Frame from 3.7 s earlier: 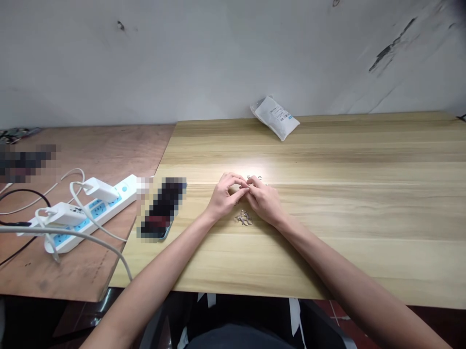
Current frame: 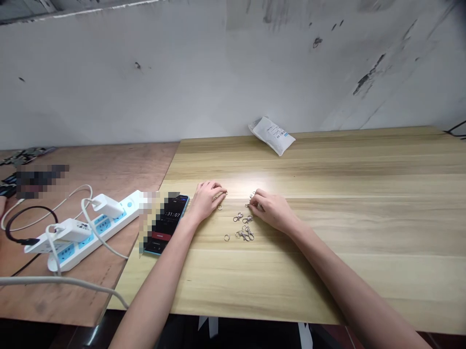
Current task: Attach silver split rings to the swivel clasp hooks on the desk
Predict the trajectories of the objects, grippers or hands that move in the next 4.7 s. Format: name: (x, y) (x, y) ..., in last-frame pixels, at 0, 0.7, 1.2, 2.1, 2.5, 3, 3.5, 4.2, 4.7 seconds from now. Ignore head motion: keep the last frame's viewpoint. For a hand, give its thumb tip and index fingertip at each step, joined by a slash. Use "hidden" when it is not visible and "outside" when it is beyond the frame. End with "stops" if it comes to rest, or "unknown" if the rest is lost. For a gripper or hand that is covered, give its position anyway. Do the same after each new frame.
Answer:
silver split ring: hidden hidden (234, 196) (241, 200) (243, 200) (243, 199) (242, 203) (242, 215) hidden
left hand: (225, 195)/(226, 194) (227, 194)/(229, 195) (234, 198)/(236, 196) (239, 202)/(241, 203) (246, 201)/(245, 202) (246, 201)/(244, 196) (244, 202)/(246, 200) (224, 196)/(227, 195) (219, 195)/(219, 196)
right hand: (252, 204)/(253, 207) (251, 205)/(252, 209) (248, 205)/(248, 208) (250, 201)/(250, 204) (245, 205)/(241, 204) (246, 203)/(242, 206) (246, 206)/(242, 209) (253, 208)/(256, 213) (251, 200)/(253, 204)

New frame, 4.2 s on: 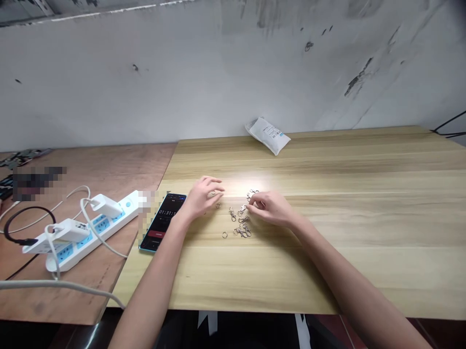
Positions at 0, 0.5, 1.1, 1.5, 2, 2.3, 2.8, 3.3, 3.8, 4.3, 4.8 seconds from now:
silver swivel clasp hook: (250, 196) (246, 199) (240, 197) (240, 197) (240, 197) (243, 194) (242, 197) stops
left hand: (221, 195)/(225, 194) (217, 194)/(217, 196) (234, 192)/(235, 194) (236, 193)/(239, 196) (236, 193)/(238, 196) (239, 197)/(237, 196) (237, 194)/(235, 193) (237, 194)/(236, 194) stops
right hand: (251, 206)/(253, 211) (249, 198)/(251, 202) (244, 200)/(242, 201) (243, 200)/(243, 202) (244, 200)/(244, 202) (247, 196)/(247, 200) (244, 200)/(245, 202) (245, 198)/(245, 203) (244, 199)/(245, 204) stops

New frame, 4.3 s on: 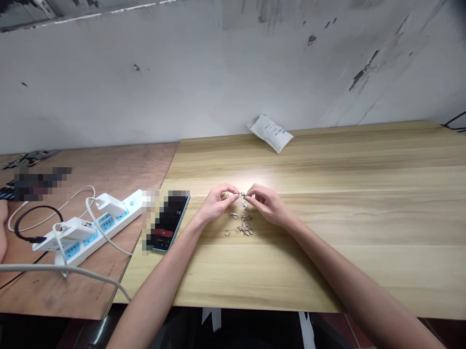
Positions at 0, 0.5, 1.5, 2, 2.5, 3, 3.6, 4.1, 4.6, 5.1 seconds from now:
right hand: (247, 198)/(247, 203) (245, 200)/(246, 205) (245, 204)/(247, 209) (246, 200)/(247, 204) (247, 198)/(246, 199) (248, 195)/(249, 197) (250, 194)/(246, 193) (251, 193)/(246, 192) (250, 196)/(245, 195) (246, 198)/(245, 201)

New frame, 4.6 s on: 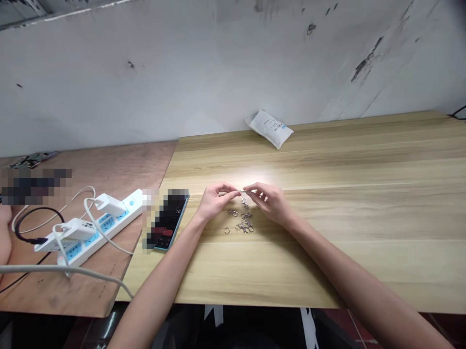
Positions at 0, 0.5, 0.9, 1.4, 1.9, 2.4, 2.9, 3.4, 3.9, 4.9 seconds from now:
silver swivel clasp hook: (245, 191) (244, 193) (242, 195) (246, 198) (248, 200) (247, 194) (246, 201) (246, 203) (246, 203) hidden
silver swivel clasp hook: hidden hidden hidden hidden hidden hidden (256, 186) (256, 186) (255, 188) (243, 193)
silver split ring: hidden hidden hidden hidden hidden hidden hidden hidden (231, 193) (241, 193)
left hand: (241, 193)/(239, 193) (243, 190)/(240, 190) (242, 190)/(237, 184) (239, 194)/(239, 196) (239, 197)/(242, 199) (240, 195)/(243, 196) (233, 199)/(234, 195) (227, 195)/(228, 196) (229, 194)/(229, 196) (242, 195)/(242, 197)
right hand: (249, 193)/(244, 192) (245, 196)/(244, 198) (243, 196)/(242, 199) (248, 201)/(250, 206) (247, 204)/(253, 211) (251, 194)/(254, 201) (248, 200)/(250, 207) (259, 188)/(258, 186) (257, 186)/(259, 191) (243, 196)/(239, 195)

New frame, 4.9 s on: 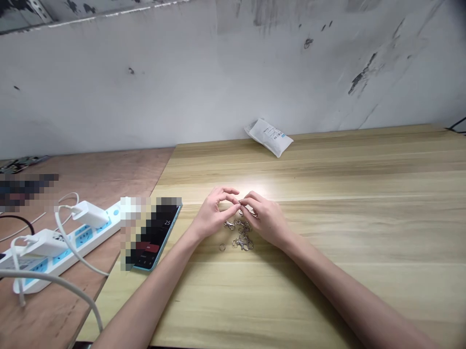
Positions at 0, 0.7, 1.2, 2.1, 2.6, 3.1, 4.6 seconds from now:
silver swivel clasp hook: (241, 204) (242, 205) (244, 216) stops
silver split ring: (239, 203) (239, 204) (240, 214) (240, 214) (240, 214) hidden hidden
silver swivel clasp hook: hidden hidden hidden (253, 207) (247, 203) stops
silver split ring: hidden hidden hidden (223, 209) (229, 206) (235, 204) (239, 203)
left hand: (240, 205)/(240, 208) (239, 205)/(240, 206) (235, 212)/(237, 214) (222, 211)/(223, 213) (228, 207)/(228, 209) (234, 205)/(234, 205) (240, 206)/(242, 198)
right hand: (242, 206)/(237, 206) (244, 205)/(242, 214) (252, 207)/(252, 214) (258, 206)/(258, 213) (250, 205)/(248, 208) stops

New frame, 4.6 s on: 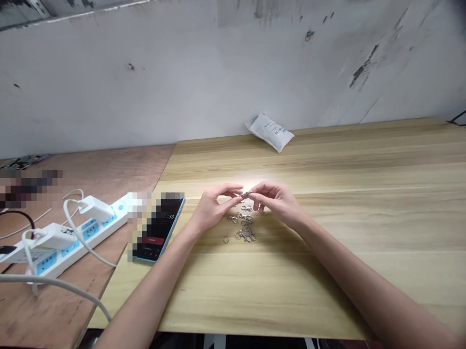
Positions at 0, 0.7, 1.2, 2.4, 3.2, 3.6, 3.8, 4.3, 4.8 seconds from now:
silver split ring: hidden hidden hidden hidden (215, 213) (229, 209) (231, 202) (234, 203) (236, 203)
left hand: (243, 199)/(244, 191) (243, 200)/(243, 200) (242, 200)/(244, 198) (229, 201)/(231, 199) (213, 214)/(212, 215) (227, 210)/(228, 213) (229, 204)/(232, 204) (235, 206)/(234, 205) (237, 206)/(236, 206)
right hand: (250, 195)/(249, 198) (250, 197)/(247, 199) (249, 194)/(247, 196) (266, 193)/(266, 197) (273, 199)/(272, 202) (270, 200)/(270, 201) (268, 201)/(272, 205) (263, 193)/(264, 201) (260, 194)/(261, 201)

